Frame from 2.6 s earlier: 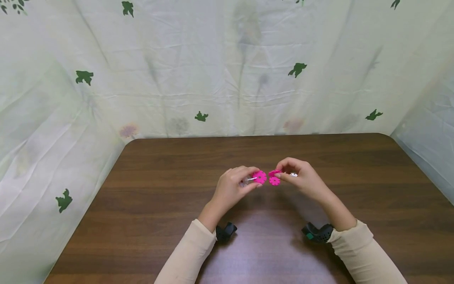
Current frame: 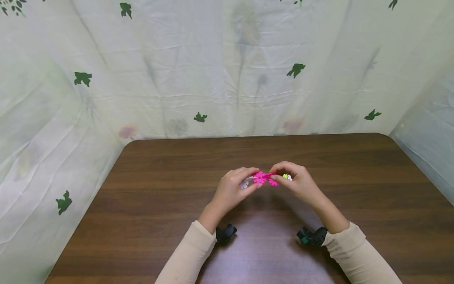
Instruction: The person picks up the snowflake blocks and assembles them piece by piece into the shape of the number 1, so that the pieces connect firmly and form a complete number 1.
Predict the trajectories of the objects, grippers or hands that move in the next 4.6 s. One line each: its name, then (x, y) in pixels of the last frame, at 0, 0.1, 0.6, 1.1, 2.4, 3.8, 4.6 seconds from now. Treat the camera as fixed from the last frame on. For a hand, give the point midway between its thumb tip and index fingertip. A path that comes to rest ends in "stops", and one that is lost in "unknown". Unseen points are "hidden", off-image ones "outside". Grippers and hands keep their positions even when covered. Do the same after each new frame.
pink snowflake block: (269, 175) (268, 175) (266, 178) (262, 180) (259, 176) stops
white snowflake block: (289, 178) (289, 178) (289, 178) (289, 178) (289, 178) (294, 177) (283, 168)
right hand: (264, 176) (264, 175) (261, 177) (258, 178) (284, 169) (287, 175) (279, 167)

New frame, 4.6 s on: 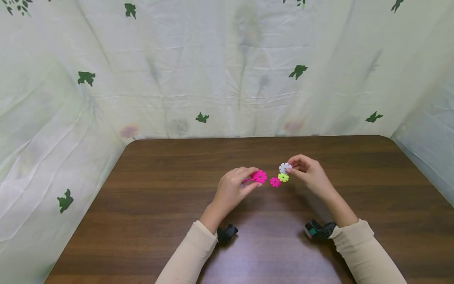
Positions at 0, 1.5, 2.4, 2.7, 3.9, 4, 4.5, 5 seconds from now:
pink snowflake block: (260, 177) (261, 178) (260, 178) (258, 181) (253, 180) stops
white snowflake block: (285, 169) (271, 175) (270, 176) (268, 177) (262, 178) stops
right hand: (280, 168) (267, 175) (266, 176) (264, 177) (264, 171) (267, 169) (276, 167) (277, 173)

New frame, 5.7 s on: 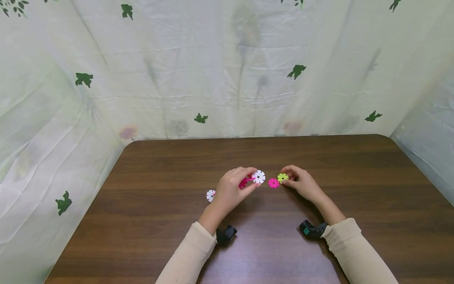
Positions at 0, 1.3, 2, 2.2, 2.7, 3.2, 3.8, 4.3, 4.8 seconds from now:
pink and white snowflake block chain: (242, 185) (242, 186) (243, 188) (243, 187) (243, 188) (243, 187) (214, 196) stops
white snowflake block: (259, 177) (259, 178) (260, 179) (260, 180) (260, 179) (259, 179) (254, 183) (251, 182) (249, 180)
yellow snowflake block: (283, 178) (274, 173) (270, 177) (269, 177) (269, 176) (267, 176) (263, 179) (261, 179) (259, 176)
right hand: (275, 177) (269, 174) (267, 178) (266, 178) (264, 177) (263, 176) (259, 177) (262, 173) (271, 170)

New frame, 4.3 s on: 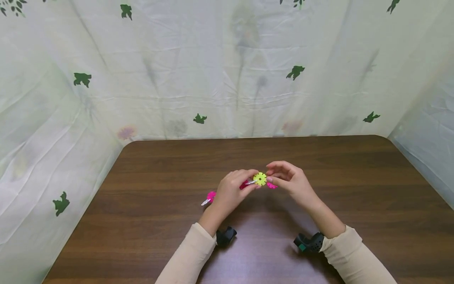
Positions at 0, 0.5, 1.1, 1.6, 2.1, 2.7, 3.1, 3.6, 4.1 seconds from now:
pink snowflake block: (272, 185) (272, 185) (272, 185) (273, 185) (277, 177) (274, 174) (271, 175) stops
right hand: (261, 174) (270, 170) (267, 181) (267, 184) (270, 176) (269, 173) (267, 175) (265, 178) (264, 177)

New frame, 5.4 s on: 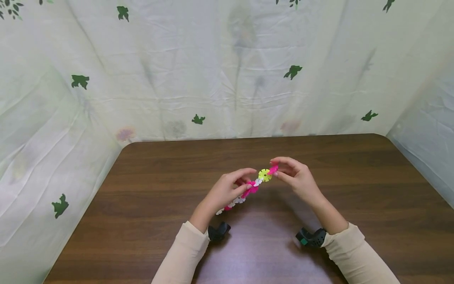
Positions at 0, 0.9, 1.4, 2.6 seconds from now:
pink and white snowflake block chain: (237, 200) (264, 212) (267, 216) (264, 223)
pink snowflake block: (252, 188) (266, 187) (267, 190) (262, 201)
white snowflake block: (258, 181) (267, 178) (265, 180) (261, 191)
yellow snowflake block: (265, 175) (268, 167) (265, 170) (260, 183)
pink snowflake block: (273, 170) (269, 157) (265, 160) (260, 175)
left hand: (247, 180) (257, 175) (255, 177) (252, 187)
right hand: (266, 169) (265, 163) (261, 169) (256, 184)

